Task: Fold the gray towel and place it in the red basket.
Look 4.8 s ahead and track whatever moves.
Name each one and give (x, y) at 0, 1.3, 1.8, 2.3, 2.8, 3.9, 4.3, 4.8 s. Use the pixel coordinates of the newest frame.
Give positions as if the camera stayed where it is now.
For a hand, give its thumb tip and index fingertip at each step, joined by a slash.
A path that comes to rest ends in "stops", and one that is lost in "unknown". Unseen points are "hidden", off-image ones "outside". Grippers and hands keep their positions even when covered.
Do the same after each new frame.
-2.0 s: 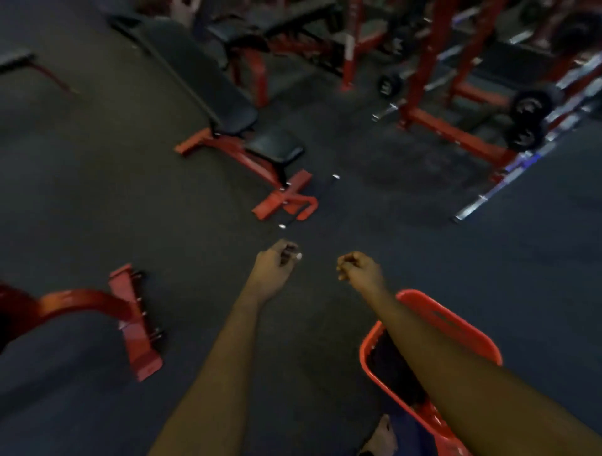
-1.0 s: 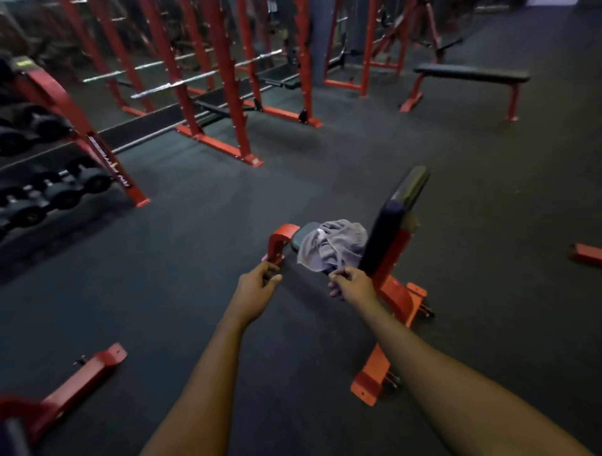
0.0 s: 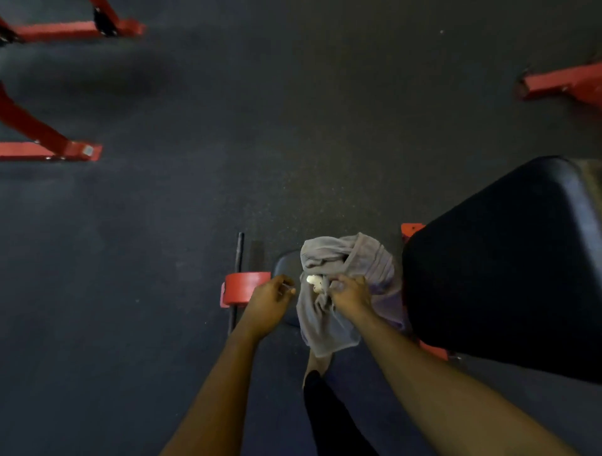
gray towel: (344, 277) (291, 313) (295, 340) (300, 384) (323, 407) (316, 358) outside (303, 360)
left hand: (290, 291)/(293, 287) (414, 193)/(377, 201) unknown
right hand: (328, 290)/(326, 283) (388, 244)/(414, 220) (539, 291)/(501, 332) (365, 411)/(382, 429) unknown

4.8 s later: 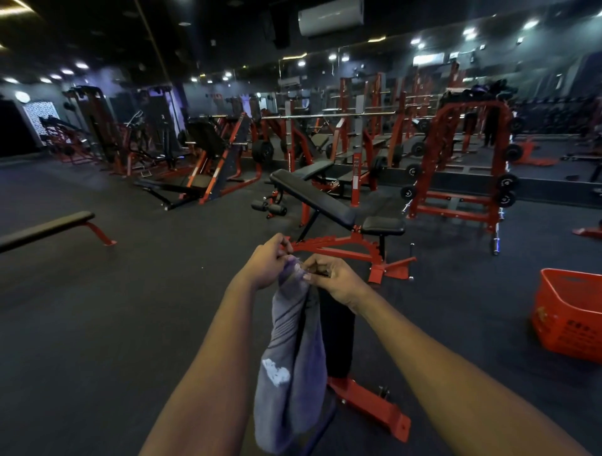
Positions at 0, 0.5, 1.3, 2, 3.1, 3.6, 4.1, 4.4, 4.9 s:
gray towel: (292, 357) (301, 362) (284, 326) (304, 357) (324, 378) (313, 361) (321, 337) (337, 336) (327, 343)
left hand: (286, 257)/(287, 253) (295, 266)/(290, 263) (208, 243)/(201, 221) (216, 292)/(207, 271) (249, 276)/(238, 268) (289, 269)/(293, 265) (303, 312)/(302, 300) (304, 349)/(289, 312) (289, 304)/(280, 292)
right hand: (304, 278)/(302, 273) (296, 267)/(303, 269) (364, 320)/(364, 310) (387, 316)/(391, 311) (344, 264)/(344, 265) (302, 274)/(307, 270) (325, 265)/(319, 259) (341, 263)/(330, 253) (372, 289)/(361, 283)

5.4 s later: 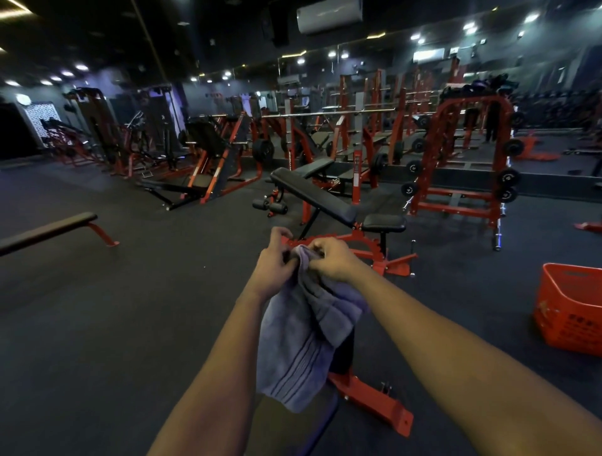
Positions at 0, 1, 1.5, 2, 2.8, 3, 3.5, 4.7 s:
gray towel: (303, 327) (283, 320) (331, 298) (337, 303) (326, 333) (330, 315) (327, 315) (516, 288)
left hand: (296, 258)/(291, 241) (298, 250)/(278, 263) (296, 326)/(291, 323) (260, 297)/(257, 301) (306, 266)/(302, 262) (312, 257)/(313, 251) (296, 277)/(303, 266) (522, 229)/(508, 229)
right hand: (302, 263)/(305, 260) (306, 259)/(313, 254) (384, 200)/(378, 202) (451, 257)/(451, 259) (338, 268)/(339, 281) (319, 274)/(323, 270) (335, 268)/(331, 262) (586, 255)/(581, 248)

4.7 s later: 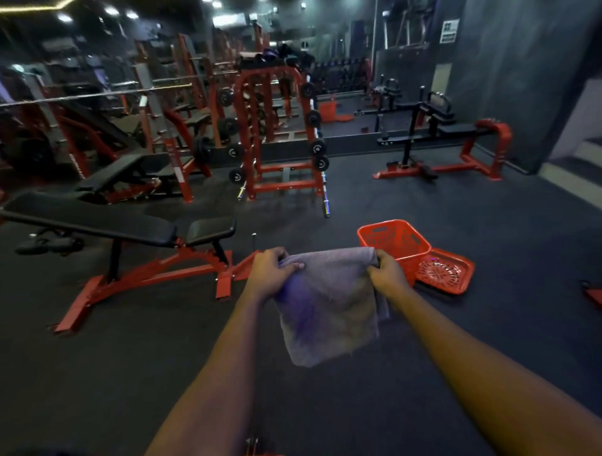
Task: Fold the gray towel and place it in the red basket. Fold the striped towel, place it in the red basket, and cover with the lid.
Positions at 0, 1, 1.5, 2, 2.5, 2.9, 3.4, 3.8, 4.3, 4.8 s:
gray towel: (329, 303) (391, 234) (392, 261) (388, 264) (388, 264) hidden hidden hidden hidden hidden
left hand: (302, 266)/(287, 270) (385, 186)/(378, 187) (386, 205)/(382, 206) (391, 197)/(389, 198) (466, 154)/(464, 156) (576, 158)/(576, 159) outside outside outside outside
right hand: (371, 271)/(365, 262) (418, 189)/(417, 188) (415, 209)/(413, 208) (416, 198)/(415, 198) (491, 165)/(491, 161) outside outside outside outside outside

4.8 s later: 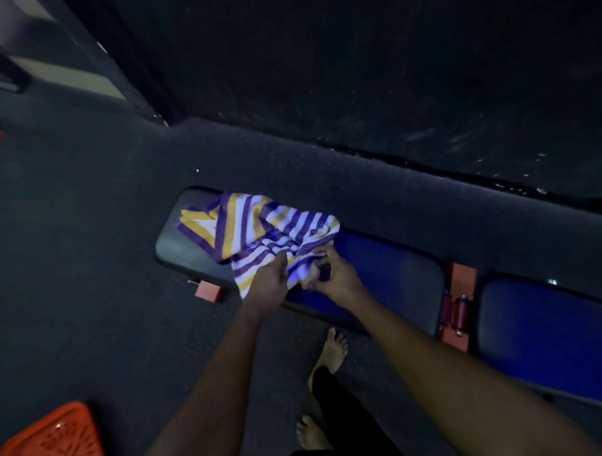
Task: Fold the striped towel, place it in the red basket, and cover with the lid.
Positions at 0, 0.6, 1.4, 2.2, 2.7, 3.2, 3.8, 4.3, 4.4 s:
purple, yellow and white striped towel: (268, 237) (225, 351) (104, 405) (210, 359) (124, 343) (105, 402) (216, 401) (173, 426) (156, 435)
left hand: (290, 270)/(286, 272) (175, 411)/(112, 378) outside outside outside unknown
right hand: (303, 286)/(310, 259) (208, 295)/(214, 305) outside (128, 322)/(130, 309) (15, 115)/(52, 188) (276, 344)/(268, 332) (57, 354)/(108, 325) outside unknown

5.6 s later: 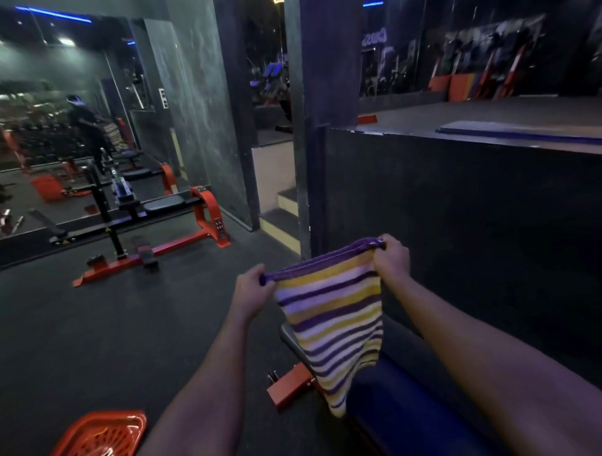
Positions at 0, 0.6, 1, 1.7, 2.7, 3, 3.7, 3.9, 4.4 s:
purple, yellow and white striped towel: (334, 315) (297, 248) (304, 332) (300, 313) (86, 361) outside outside outside outside
left hand: (269, 283)/(266, 286) (265, 210)/(234, 189) (263, 276)/(240, 260) (255, 283)/(255, 276) outside outside outside outside outside
right hand: (381, 250)/(370, 248) (321, 211)/(328, 204) (330, 290)/(339, 284) (345, 285)/(337, 275) (129, 276)/(129, 279) outside outside outside outside

